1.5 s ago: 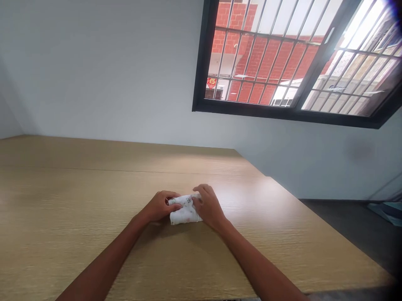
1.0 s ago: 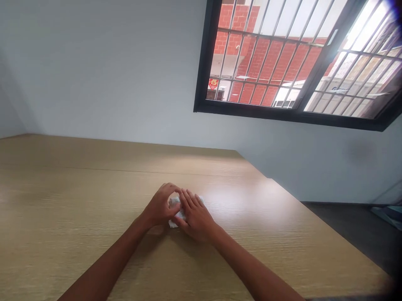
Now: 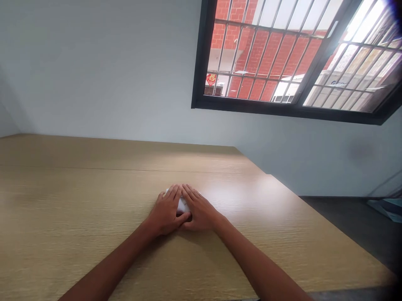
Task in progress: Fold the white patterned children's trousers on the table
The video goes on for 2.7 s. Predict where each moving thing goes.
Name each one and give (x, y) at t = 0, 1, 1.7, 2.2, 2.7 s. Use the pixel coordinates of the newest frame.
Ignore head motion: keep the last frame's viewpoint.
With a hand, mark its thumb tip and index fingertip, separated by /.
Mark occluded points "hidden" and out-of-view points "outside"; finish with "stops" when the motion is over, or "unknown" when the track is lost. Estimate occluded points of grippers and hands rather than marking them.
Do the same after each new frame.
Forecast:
left hand: (188, 211)/(183, 187) (191, 225)/(186, 192) (184, 211)/(191, 192) (188, 211)/(177, 191) (178, 202)/(178, 198)
right hand: (179, 226)/(180, 187) (183, 197)/(189, 185) (176, 208)/(179, 188) (185, 200)/(192, 185) (197, 196)/(199, 186)

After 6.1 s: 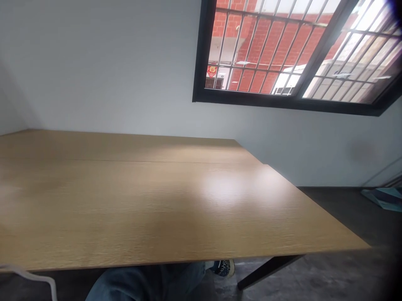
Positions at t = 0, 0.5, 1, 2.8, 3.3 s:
white patterned children's trousers: hidden hidden (202, 223) (191, 205) (189, 206)

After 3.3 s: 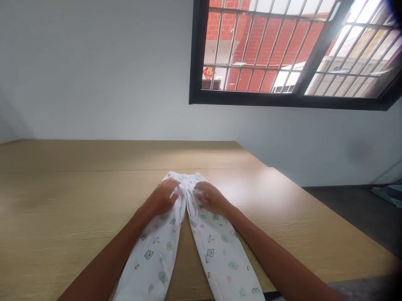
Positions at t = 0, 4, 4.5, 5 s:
right hand: (197, 194)/(193, 190) (200, 197)/(197, 189) (200, 198)/(197, 189) (206, 189)/(207, 181)

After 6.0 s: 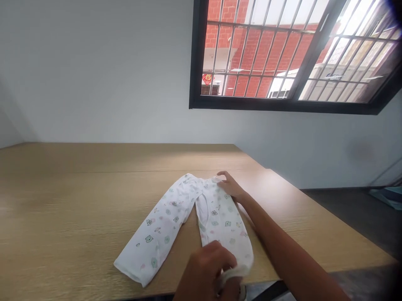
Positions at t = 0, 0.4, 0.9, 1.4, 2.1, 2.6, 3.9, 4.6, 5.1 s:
white patterned children's trousers: (195, 217) (175, 223) (163, 227) (167, 224) (185, 214) (188, 199) stops
left hand: (234, 277)/(232, 278) (153, 241)/(150, 222) (141, 247)/(143, 238) (143, 239)/(144, 230) (192, 223)/(193, 206) (187, 196)/(191, 193) (173, 196)/(162, 183) (185, 202)/(185, 189) (176, 198)/(170, 186)
right hand: (218, 185)/(217, 177) (202, 166)/(203, 166) (179, 182)/(176, 176) (179, 193)/(179, 184) (203, 205)/(212, 200) (192, 192)/(191, 186) (197, 192)/(202, 180) (188, 200)/(185, 186) (197, 193)/(202, 182)

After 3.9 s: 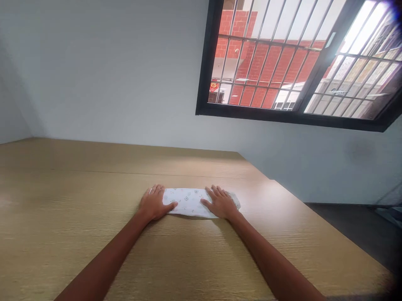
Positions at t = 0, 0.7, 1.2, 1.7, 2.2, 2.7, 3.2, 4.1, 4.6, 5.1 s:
white patterned children's trousers: (190, 203) (191, 203) (191, 204) (189, 203) (188, 205) (177, 203) (201, 204) (199, 207) (195, 212) (196, 213)
left hand: (177, 202)/(165, 187) (189, 209)/(189, 195) (179, 204)/(173, 191) (163, 199)/(163, 191) (154, 196)/(154, 191) (148, 181)/(145, 177) (211, 206)/(215, 195) (184, 215)/(190, 210) (193, 207)/(197, 203) (194, 213)/(188, 196)
right hand: (201, 199)/(205, 187) (191, 207)/(189, 192) (201, 200)/(206, 189) (205, 200)/(206, 198) (205, 201)/(206, 199) (208, 188)/(207, 198) (212, 186)/(210, 193) (214, 198)/(216, 193) (190, 205)/(188, 198) (197, 206)/(200, 195)

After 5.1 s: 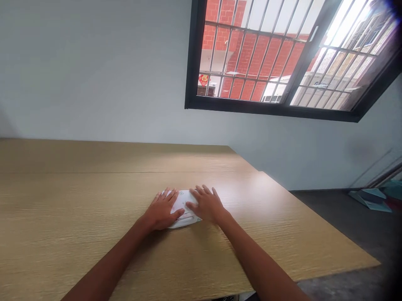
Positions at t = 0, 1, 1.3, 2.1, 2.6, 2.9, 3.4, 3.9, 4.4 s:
left hand: (184, 208)/(178, 192) (180, 208)/(183, 197) (179, 208)/(179, 194) (167, 206)/(169, 208) (173, 224)/(183, 213) (183, 203)/(179, 210) (181, 196)/(177, 202) (181, 206)/(178, 205) (180, 199)/(175, 200)
right hand: (187, 201)/(190, 190) (195, 198)/(196, 189) (197, 199)/(198, 188) (185, 228)/(180, 221) (198, 205)/(194, 204) (194, 195)/(195, 194) (188, 200)/(186, 200) (188, 206)/(186, 203) (189, 194)/(192, 198)

